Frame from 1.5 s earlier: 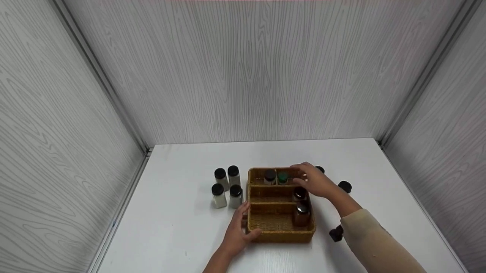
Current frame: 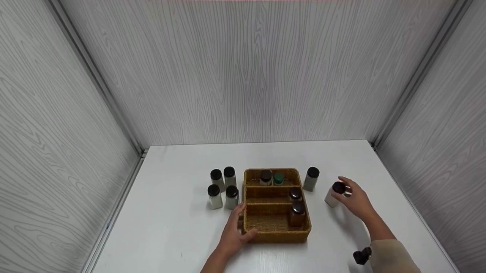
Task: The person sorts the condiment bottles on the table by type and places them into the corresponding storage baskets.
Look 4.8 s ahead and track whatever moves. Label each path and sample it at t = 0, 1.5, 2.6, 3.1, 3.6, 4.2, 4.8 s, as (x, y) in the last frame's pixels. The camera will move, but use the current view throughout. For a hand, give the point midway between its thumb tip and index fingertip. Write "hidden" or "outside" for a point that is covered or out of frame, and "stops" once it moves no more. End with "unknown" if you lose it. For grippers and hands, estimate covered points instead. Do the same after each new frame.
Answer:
black-capped bottle of white seasoning: (335, 194) (335, 194) (336, 194) (334, 194) (329, 191) (325, 188) (319, 184)
right hand: (331, 181) (332, 183) (334, 183) (331, 183) (326, 179) (321, 176) (316, 172)

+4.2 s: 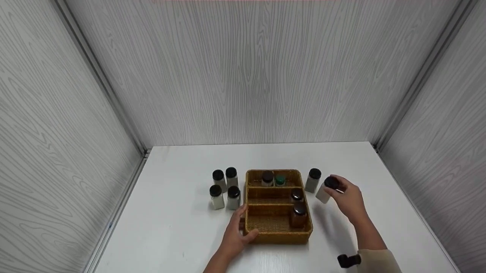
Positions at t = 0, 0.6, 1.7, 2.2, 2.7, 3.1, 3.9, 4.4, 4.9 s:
black-capped bottle of white seasoning: (327, 190) (321, 185) (303, 181) (293, 183) (285, 187) (285, 189) (285, 191) (285, 194) (284, 195)
right hand: (323, 177) (317, 173) (300, 170) (289, 173) (280, 176) (278, 178) (280, 183) (279, 186) (278, 189)

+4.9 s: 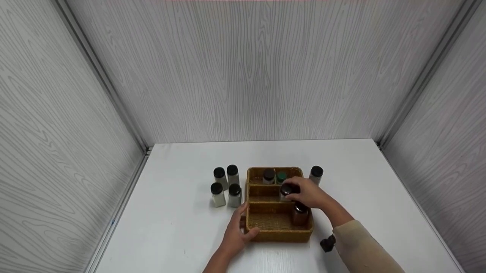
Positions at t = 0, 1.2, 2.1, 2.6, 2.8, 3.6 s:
right hand: (280, 187) (280, 188) (281, 187) (283, 185) (286, 181) (310, 159)

